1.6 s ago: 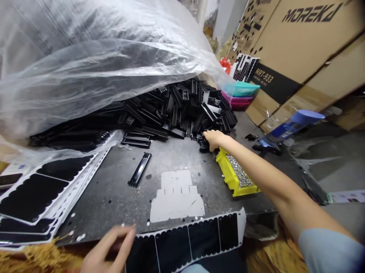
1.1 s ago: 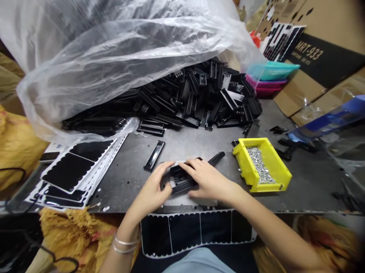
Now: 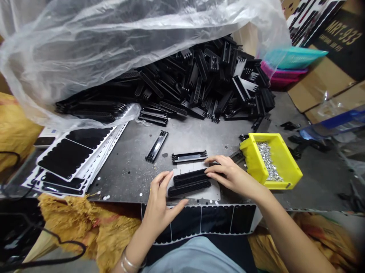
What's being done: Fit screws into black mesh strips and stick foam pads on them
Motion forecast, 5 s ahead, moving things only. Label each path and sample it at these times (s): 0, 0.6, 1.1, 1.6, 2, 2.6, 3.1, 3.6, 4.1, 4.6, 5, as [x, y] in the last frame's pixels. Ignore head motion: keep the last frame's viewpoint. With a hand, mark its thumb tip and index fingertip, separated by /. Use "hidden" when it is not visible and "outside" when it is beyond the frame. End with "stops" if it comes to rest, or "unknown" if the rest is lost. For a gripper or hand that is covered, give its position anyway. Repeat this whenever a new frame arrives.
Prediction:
black mesh strip: [189, 188] [193, 187] [196, 189] [197, 187] [194, 187] [194, 187] [194, 187] [198, 188] [189, 190] [195, 186] [195, 186]
black mesh strip: [189, 157] [190, 157] [195, 174] [195, 172] [192, 174] [192, 174] [192, 173] [195, 172] [188, 176] [193, 172] [193, 172]
black mesh strip: [237, 157] [230, 163] [226, 167] [206, 159] [190, 168] [192, 169] [193, 166] [196, 166] [188, 169] [193, 166] [193, 166]
black mesh strip: [157, 146] [157, 146] [157, 146] [157, 146] [159, 147] [183, 146] [192, 161] stops
left hand: [183, 197]/[172, 173] [187, 191]/[188, 181] [189, 191]/[188, 170] [193, 198]/[184, 160] [160, 153]/[157, 146] [181, 156]/[176, 138] [185, 161]/[191, 159] [195, 193]/[191, 156] [191, 190]/[185, 160] [187, 174]/[193, 172] [181, 168]/[186, 168]
right hand: [209, 175]/[206, 175] [208, 161]/[200, 156] [233, 164]/[220, 158] [209, 159]/[202, 157] [191, 155]/[186, 158] [190, 147]/[183, 126] [266, 168]/[259, 161] unknown

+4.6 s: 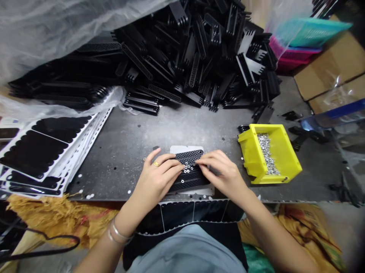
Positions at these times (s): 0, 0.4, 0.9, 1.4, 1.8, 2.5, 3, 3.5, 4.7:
left hand: [179, 171]/[185, 169] [173, 165]/[178, 165] [163, 163]/[168, 160] [172, 168]/[180, 163] [172, 169]/[177, 167] [163, 175]/[168, 169] [180, 172]/[187, 167] [161, 179]/[168, 175] [166, 185]/[172, 184]
right hand: [200, 167]/[194, 164] [203, 155]/[199, 154] [206, 160]/[198, 155] [208, 162]/[201, 156] [198, 165]/[198, 166] [206, 169]/[205, 159] [194, 169]/[194, 167] [208, 177]/[204, 168] [212, 177]/[206, 174]

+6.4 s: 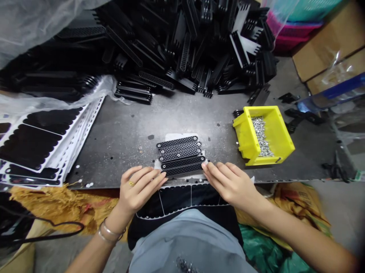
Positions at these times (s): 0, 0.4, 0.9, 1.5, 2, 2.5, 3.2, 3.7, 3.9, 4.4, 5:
white sheet of black foam pads: [190, 196] [190, 196] [190, 196] [190, 196] [182, 196] [183, 201] [182, 195] [182, 195] [182, 195] [180, 200] [182, 200]
black foam pad: hidden hidden hidden hidden hidden hidden [172, 175] [180, 171] [181, 170] stops
left hand: [162, 177]/[166, 176] [161, 179]/[165, 179] [164, 178]/[165, 180] [142, 204]/[144, 207] [236, 191]/[236, 185] [226, 182]/[227, 185] [156, 174]/[159, 176] [161, 173]/[161, 178] [160, 173]/[160, 178] [199, 194]/[206, 190] [201, 196]/[208, 193]
right hand: [211, 177]/[203, 168] [208, 180]/[203, 170] [202, 182]/[201, 173] [234, 147]/[225, 139] [247, 191]/[238, 185] [243, 191]/[238, 185] [170, 179]/[168, 178] [192, 173]/[188, 167] [202, 168]/[199, 167] [225, 186]/[220, 174] [223, 189]/[221, 178]

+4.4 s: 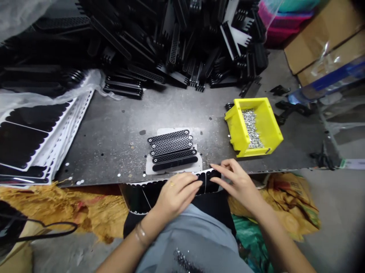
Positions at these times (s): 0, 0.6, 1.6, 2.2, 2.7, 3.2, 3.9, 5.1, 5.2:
white sheet of black foam pads: [174, 194] [175, 193] [173, 189] [180, 191] [181, 192] [179, 198] [183, 188] [178, 188] [178, 188]
black foam pad: hidden [216, 177] [172, 157] stops
black foam pad: hidden hidden hidden hidden hidden hidden [263, 210] [164, 153] [168, 151]
left hand: [191, 187]/[197, 182] [192, 189]/[199, 185] [153, 160]/[152, 165] [183, 184]/[188, 182] [192, 186]/[200, 182] [202, 180]/[204, 186] [208, 175]/[208, 172] [150, 154]/[151, 159] [150, 154]/[151, 159]
right hand: [216, 178]/[211, 166] [212, 180]/[209, 169] [191, 155]/[187, 154] [210, 180]/[202, 173] [220, 188]/[220, 183] [217, 186]/[212, 181] [260, 194]/[265, 191] [170, 154]/[167, 151] [180, 149]/[177, 147]

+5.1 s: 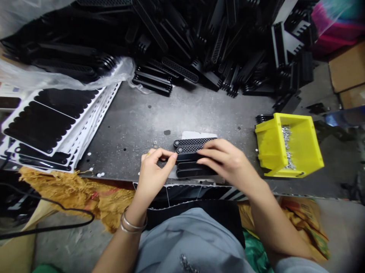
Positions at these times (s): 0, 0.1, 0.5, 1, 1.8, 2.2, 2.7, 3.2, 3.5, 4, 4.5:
white sheet of black foam pads: [197, 193] [197, 193] [197, 193] [197, 193] [197, 193] [197, 193] [197, 193] [197, 193] [197, 193] [202, 201] [207, 206]
black foam pad: hidden hidden hidden hidden [219, 161] [190, 161] [184, 150] [194, 149] stops
left hand: [175, 156]/[174, 161] [174, 155]/[174, 161] [175, 155]/[174, 160] [187, 177]/[190, 178] [189, 176]/[195, 175] [179, 157]/[178, 159] [172, 149]/[175, 151] [176, 148]/[176, 153] [176, 147]/[175, 152] [212, 200]/[220, 191] [216, 201]/[217, 205]
right hand: [200, 161]/[195, 156] [211, 157]/[207, 154] [216, 155]/[211, 156] [233, 181]/[227, 177] [214, 162]/[209, 151] [193, 163]/[182, 151] [189, 154]/[186, 152] [208, 151]/[204, 148] [215, 147]/[211, 148] [236, 200]/[227, 193] [231, 207]/[223, 199]

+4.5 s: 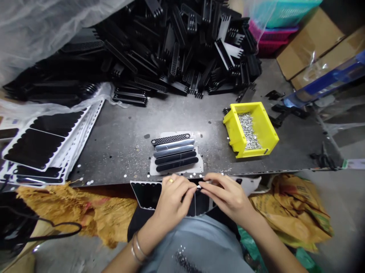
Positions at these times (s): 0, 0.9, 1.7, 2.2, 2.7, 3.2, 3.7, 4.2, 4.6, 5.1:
black mesh strip: [176, 158] [176, 158] [176, 158] [179, 154] [166, 162] [182, 155] stops
black mesh strip: [174, 152] [174, 152] [174, 152] [179, 149] [168, 157] [179, 151] stops
black mesh strip: [174, 145] [174, 145] [174, 145] [178, 143] [166, 151] [176, 145] stops
black mesh strip: [171, 139] [171, 139] [171, 139] [175, 138] [166, 144] [174, 140] stops
white sheet of black foam pads: [191, 198] [185, 189] [185, 189] [185, 189] [185, 189] [185, 189] [186, 197] [179, 189] stops
black foam pad: hidden [156, 144] [168, 141] [175, 137] hidden hidden hidden hidden hidden hidden
black foam pad: hidden hidden hidden hidden hidden hidden hidden [189, 170] [169, 168] [174, 166]
left hand: [193, 188]/[196, 193] [148, 144]/[153, 144] [151, 143]/[152, 147] [182, 167]/[173, 134] [171, 185]/[137, 142] [195, 188]/[183, 151] [215, 175]/[217, 179] [180, 172]/[183, 170] [159, 168]/[162, 170] [161, 167]/[161, 173]
right hand: [207, 191]/[198, 186] [156, 146]/[153, 147] [181, 137]/[177, 138] [204, 159]/[202, 143] [171, 176]/[163, 138] [224, 173]/[217, 167] [226, 178]/[219, 169] [203, 170]/[194, 154] [173, 171]/[168, 172] [183, 170]/[179, 165]

